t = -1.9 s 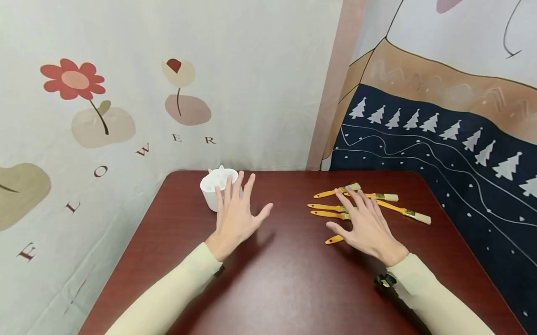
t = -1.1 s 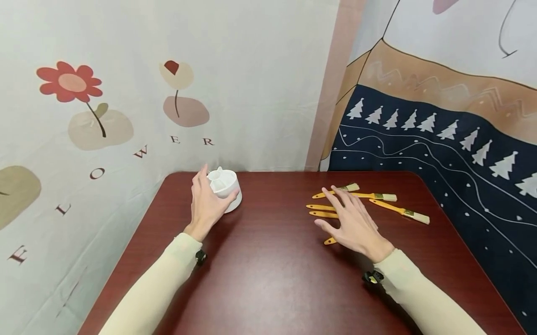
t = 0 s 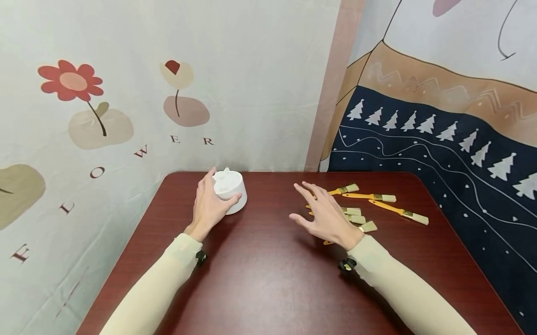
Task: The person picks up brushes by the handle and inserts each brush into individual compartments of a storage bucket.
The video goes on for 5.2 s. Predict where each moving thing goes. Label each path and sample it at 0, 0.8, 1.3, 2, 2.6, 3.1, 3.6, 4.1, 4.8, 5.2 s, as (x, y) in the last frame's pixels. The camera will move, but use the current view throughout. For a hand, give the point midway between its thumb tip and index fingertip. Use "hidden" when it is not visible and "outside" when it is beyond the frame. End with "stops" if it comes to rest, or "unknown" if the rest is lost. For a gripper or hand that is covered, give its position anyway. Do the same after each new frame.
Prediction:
white round compartment bucket: (230, 191) (240, 193) (245, 195) (250, 197) (255, 199) (263, 203) (273, 208) (277, 211) (283, 215) (284, 216)
left hand: (219, 182) (230, 185) (235, 187) (241, 189) (247, 191) (255, 194) (266, 200) (270, 203) (275, 205) (274, 206)
right hand: (285, 201) (259, 198) (249, 200) (250, 204) (255, 207) (264, 210) (276, 214) (281, 218) (292, 223) (294, 223)

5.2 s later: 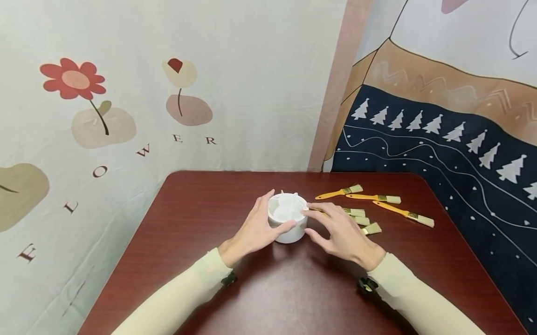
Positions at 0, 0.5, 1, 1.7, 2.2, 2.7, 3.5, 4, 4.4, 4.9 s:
yellow-handled paintbrush: (365, 231) (365, 231) (365, 231) (365, 231) (365, 231) (365, 231) (355, 237) (351, 234) (348, 234) (344, 227)
right hand: (297, 224) (301, 222) (310, 218) (328, 215) (335, 215) (340, 228) (355, 236) (355, 234) (354, 234) (346, 224)

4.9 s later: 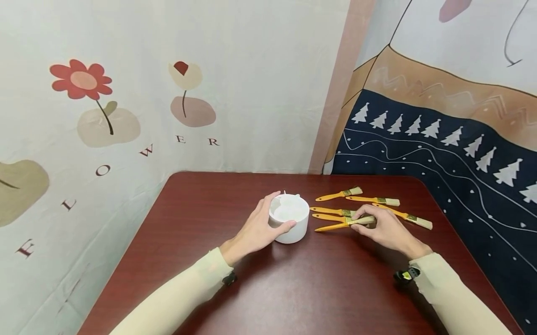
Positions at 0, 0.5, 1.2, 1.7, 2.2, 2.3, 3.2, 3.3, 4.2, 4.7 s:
yellow-handled paintbrush: (346, 224) (346, 217) (340, 211) (334, 203) (329, 196) (327, 195) (306, 204) (303, 207) (298, 215) (298, 216)
right hand: (346, 225) (340, 220) (335, 210) (330, 204) (324, 196) (323, 196) (302, 203) (299, 206) (294, 219) (295, 219)

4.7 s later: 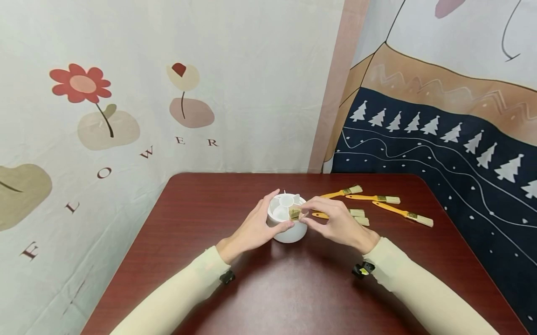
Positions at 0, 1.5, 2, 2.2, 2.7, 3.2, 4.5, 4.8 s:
yellow-handled paintbrush: (294, 215) (283, 213) stops
yellow-handled paintbrush: (359, 221) (359, 221) (359, 221) (359, 221) (337, 216) (337, 217) (336, 216) (332, 215)
right hand: (294, 218) (340, 215) stops

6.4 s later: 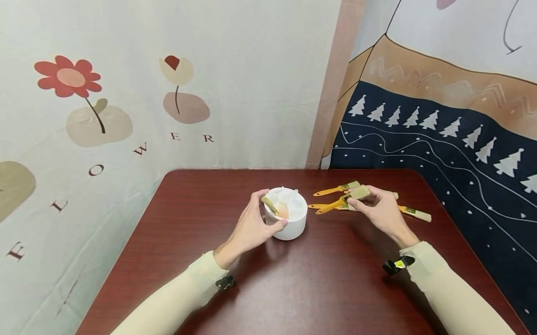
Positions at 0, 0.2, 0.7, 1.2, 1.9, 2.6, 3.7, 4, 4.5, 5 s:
yellow-handled paintbrush: (341, 202) (340, 203) (340, 201) (335, 199) (327, 197) (316, 193) (298, 201) (295, 203) (291, 205) (289, 207)
right hand: (343, 197) (341, 199) (341, 198) (335, 196) (327, 195) (316, 192) (297, 201) (293, 203) (288, 208) (286, 211)

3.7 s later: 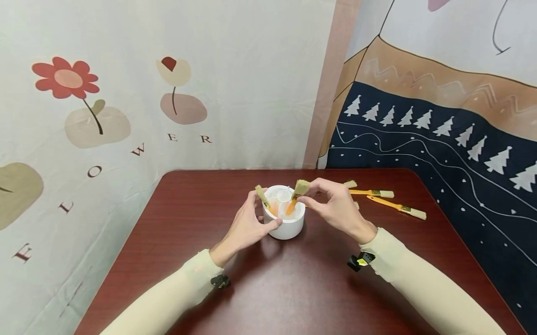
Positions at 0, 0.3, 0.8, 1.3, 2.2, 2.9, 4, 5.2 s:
yellow-handled paintbrush: (294, 200) (292, 202) (288, 204) (286, 206) (281, 213) stops
right hand: (294, 200) (290, 202) (285, 207) (284, 209) (278, 218) (279, 220) (291, 213) (307, 204)

